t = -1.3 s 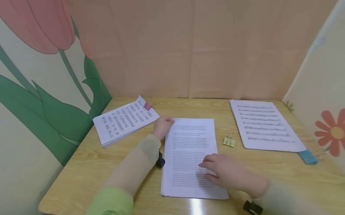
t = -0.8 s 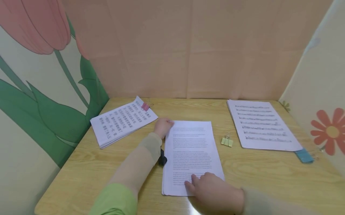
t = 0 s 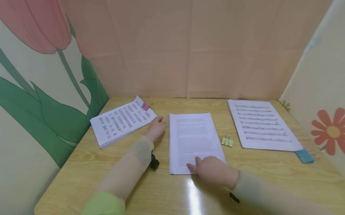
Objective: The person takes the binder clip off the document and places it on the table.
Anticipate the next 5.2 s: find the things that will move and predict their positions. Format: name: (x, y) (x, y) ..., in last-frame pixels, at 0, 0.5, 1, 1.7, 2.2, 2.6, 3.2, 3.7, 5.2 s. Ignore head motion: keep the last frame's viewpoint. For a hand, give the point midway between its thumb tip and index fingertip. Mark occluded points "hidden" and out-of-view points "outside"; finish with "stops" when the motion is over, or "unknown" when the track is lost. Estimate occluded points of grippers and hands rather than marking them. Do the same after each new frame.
paper stack with small printed text: (195, 142) (203, 132) (212, 127) (215, 124) (217, 121) stops
document with large Chinese characters: (123, 122) (123, 122) (124, 122) (133, 126) (148, 130) (154, 137) (153, 139) (154, 140) (168, 152)
pink binder clip: (145, 106) (145, 106) (146, 107) (149, 106) (146, 108) (145, 113) (144, 114) (144, 114) (166, 113)
left hand: (171, 119) (142, 119) (110, 131) (125, 148) (155, 160) (166, 162) (140, 115) (137, 117) (155, 114)
right hand: (197, 168) (204, 158) (208, 153) (211, 150) (214, 150) (215, 149) (215, 150) (214, 150) (214, 135)

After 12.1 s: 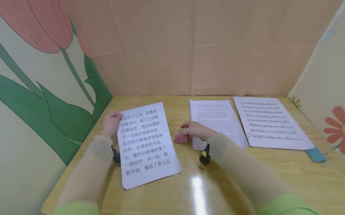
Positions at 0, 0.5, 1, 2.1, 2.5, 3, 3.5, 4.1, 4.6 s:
document with large Chinese characters: (147, 144) (147, 144) (147, 144) (146, 145) (147, 146) (147, 147) (147, 146) (147, 142) (145, 136)
left hand: (127, 113) (127, 114) (127, 114) (129, 116) (131, 117) (129, 122) (137, 135) (165, 173) (159, 166)
right hand: (185, 130) (185, 130) (186, 130) (176, 156) (176, 169) (174, 172) (174, 173) (173, 171) (167, 165)

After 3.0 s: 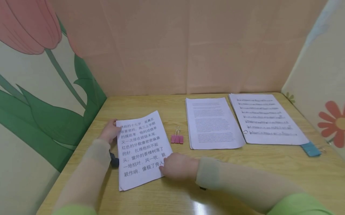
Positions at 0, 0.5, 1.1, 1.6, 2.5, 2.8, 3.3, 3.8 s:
document with large Chinese characters: (143, 149) (144, 147) (143, 144) (141, 138) (136, 123) (134, 121) (135, 121) hidden
left hand: (124, 123) (133, 136) (163, 175) (157, 167) (144, 149) (143, 146) (143, 145) unknown
right hand: (172, 173) (172, 174) (171, 172) (165, 166) (153, 147) (160, 155) (198, 161) unknown

